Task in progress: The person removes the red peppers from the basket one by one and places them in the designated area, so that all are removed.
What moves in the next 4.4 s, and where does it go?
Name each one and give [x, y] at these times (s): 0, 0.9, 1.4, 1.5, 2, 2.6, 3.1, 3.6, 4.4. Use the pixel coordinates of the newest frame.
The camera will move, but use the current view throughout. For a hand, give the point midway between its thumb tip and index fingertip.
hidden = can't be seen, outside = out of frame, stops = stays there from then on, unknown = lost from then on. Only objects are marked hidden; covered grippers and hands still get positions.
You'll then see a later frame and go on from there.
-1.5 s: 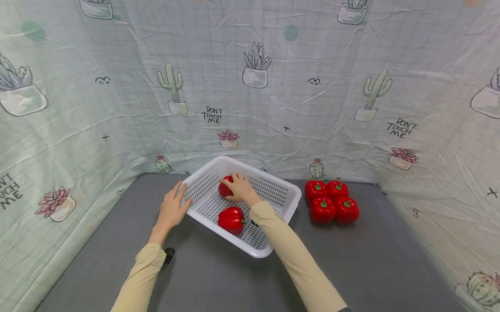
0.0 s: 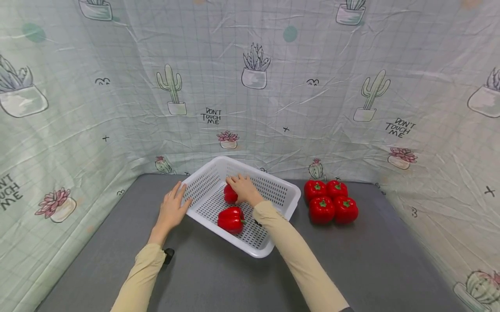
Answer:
red bell pepper: [232, 192] [232, 190] [233, 185] [234, 184] [238, 188] [248, 198] [255, 203] [263, 207] [277, 213]
right hand: [228, 192] [228, 191] [229, 186] [230, 186] [232, 192] [241, 203] [250, 205] [258, 209] [271, 214]

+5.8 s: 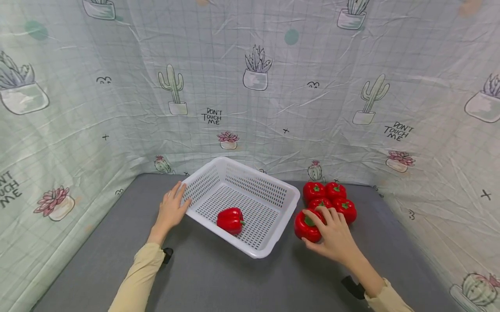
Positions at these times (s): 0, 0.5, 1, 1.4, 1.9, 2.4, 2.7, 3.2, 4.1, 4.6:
red bell pepper: [309, 225] [321, 229] [326, 229] stops
right hand: [304, 226] [318, 231] [323, 233] [323, 235] [324, 236] [323, 237] [323, 237] [323, 237] [319, 235] [308, 226]

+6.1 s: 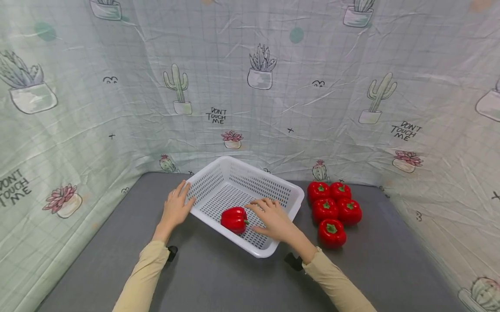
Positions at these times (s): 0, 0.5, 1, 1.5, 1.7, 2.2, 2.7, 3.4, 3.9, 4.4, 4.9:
red bell pepper: [234, 219] [234, 219] [233, 220] [233, 221] [234, 221] [236, 222] [236, 222] [236, 215] [241, 217] [248, 217] [258, 212]
right hand: [246, 219] [235, 218] [232, 219] [231, 225] [232, 225] [234, 225] [234, 225] [233, 220] [238, 218] [243, 218] [252, 214]

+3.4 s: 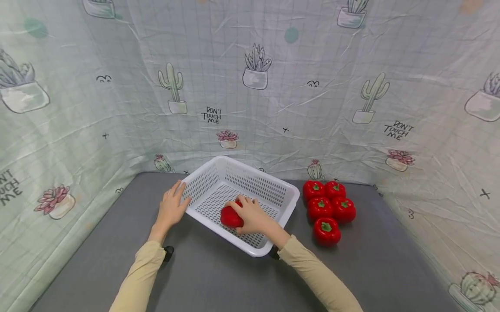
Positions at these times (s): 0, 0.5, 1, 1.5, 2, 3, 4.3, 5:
red bell pepper: [232, 215] [237, 216] [243, 216] [254, 212] [269, 211] [306, 225] [356, 224] [357, 225]
right hand: [229, 219] [233, 218] [239, 218] [248, 214] [261, 215] [300, 227] [353, 220] [356, 222]

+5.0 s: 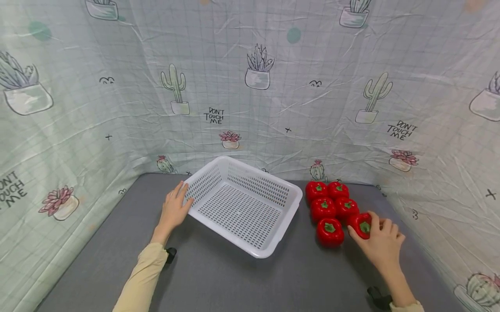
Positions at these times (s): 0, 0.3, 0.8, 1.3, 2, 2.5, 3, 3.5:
red bell pepper: [362, 226] [360, 228] [357, 231] stops
right hand: [360, 222] [358, 224] [355, 228] [353, 230] [356, 239] stops

